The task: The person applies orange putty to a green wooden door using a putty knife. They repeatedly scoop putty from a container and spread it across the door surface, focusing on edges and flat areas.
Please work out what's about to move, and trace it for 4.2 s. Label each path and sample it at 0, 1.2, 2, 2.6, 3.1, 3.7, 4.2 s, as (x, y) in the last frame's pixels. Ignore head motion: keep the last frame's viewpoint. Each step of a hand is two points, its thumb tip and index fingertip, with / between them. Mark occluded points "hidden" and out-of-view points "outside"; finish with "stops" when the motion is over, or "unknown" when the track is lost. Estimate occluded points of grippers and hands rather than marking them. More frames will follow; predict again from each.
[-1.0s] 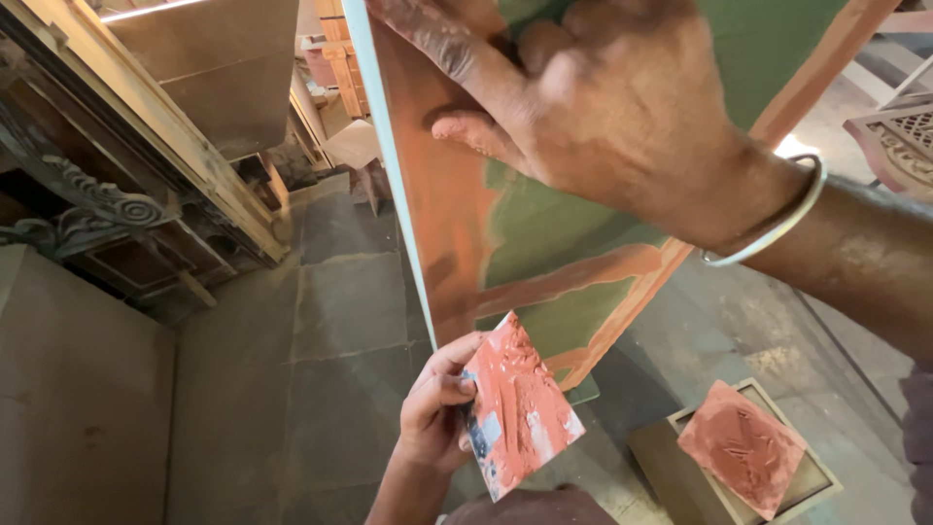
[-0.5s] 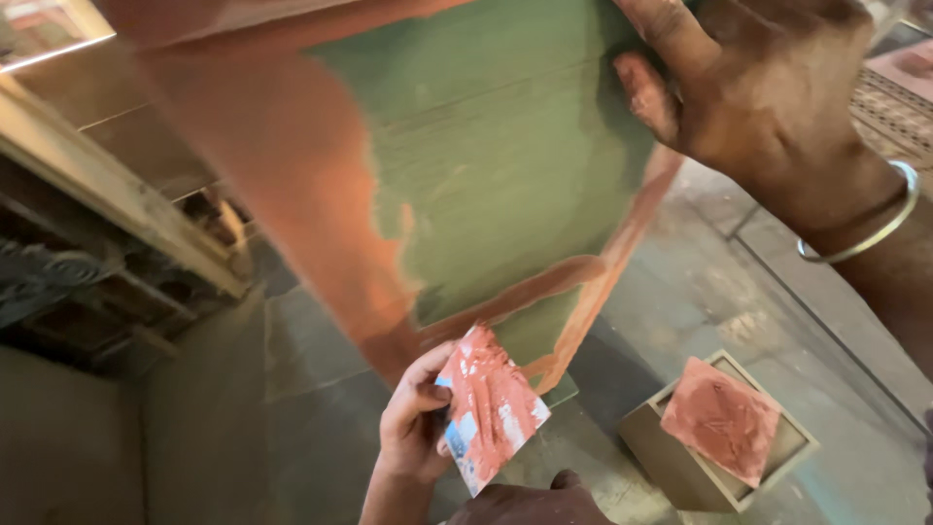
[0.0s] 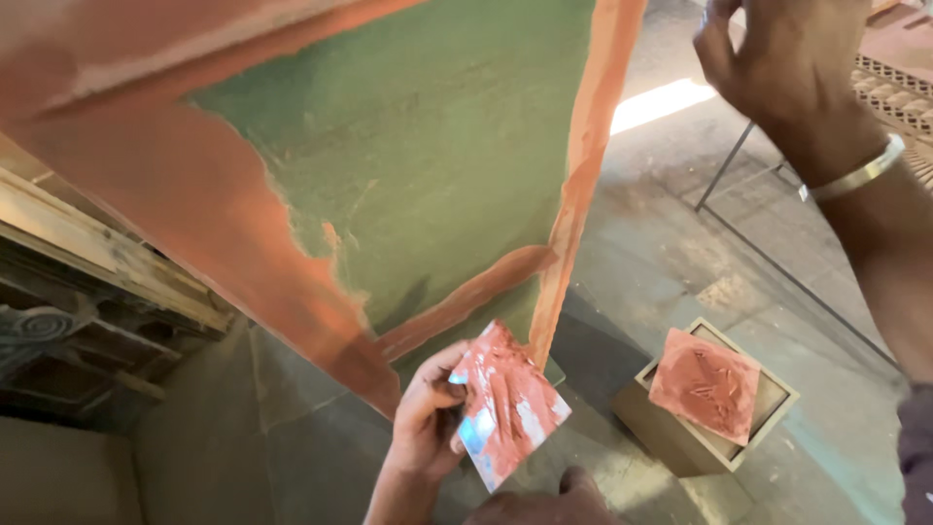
flat metal putty knife loaded with orange putty: (504, 404) (484, 393) (310, 365) (272, 358) (265, 356) (258, 355) (297, 358)
left hand: (454, 398)/(496, 365) (442, 383)/(461, 349) (272, 337)/(321, 315) (247, 328)/(293, 312) (237, 329)/(278, 311) (230, 325)/(280, 307) (267, 328)/(317, 311)

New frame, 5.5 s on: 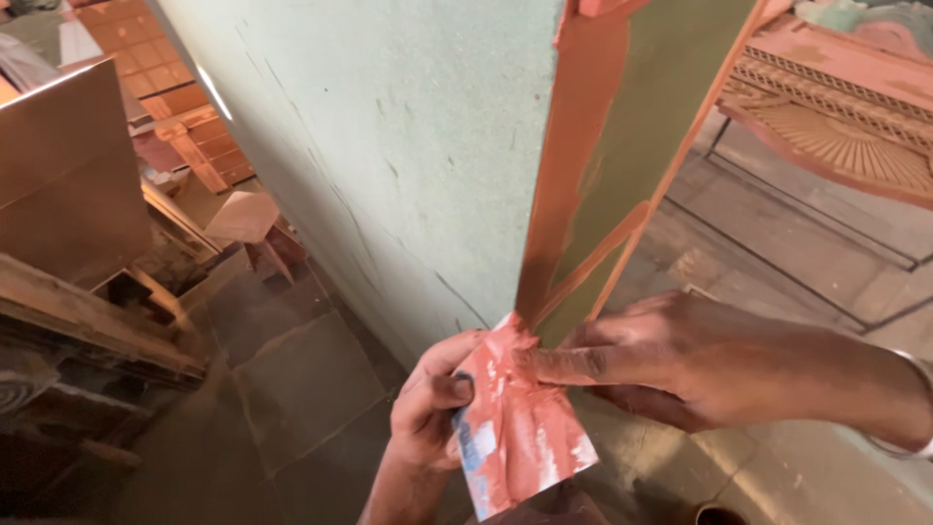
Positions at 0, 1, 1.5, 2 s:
flat metal putty knife loaded with orange putty: (518, 417) (698, 393) (790, 378) (769, 428)
left hand: (455, 387)/(511, 340) (650, 395)/(666, 335) (737, 378)/(768, 335) (718, 411)/(728, 384)
right hand: (603, 380)/(513, 346) (818, 41)/outside (860, 278)/(810, 270) (787, 388)/(754, 348)

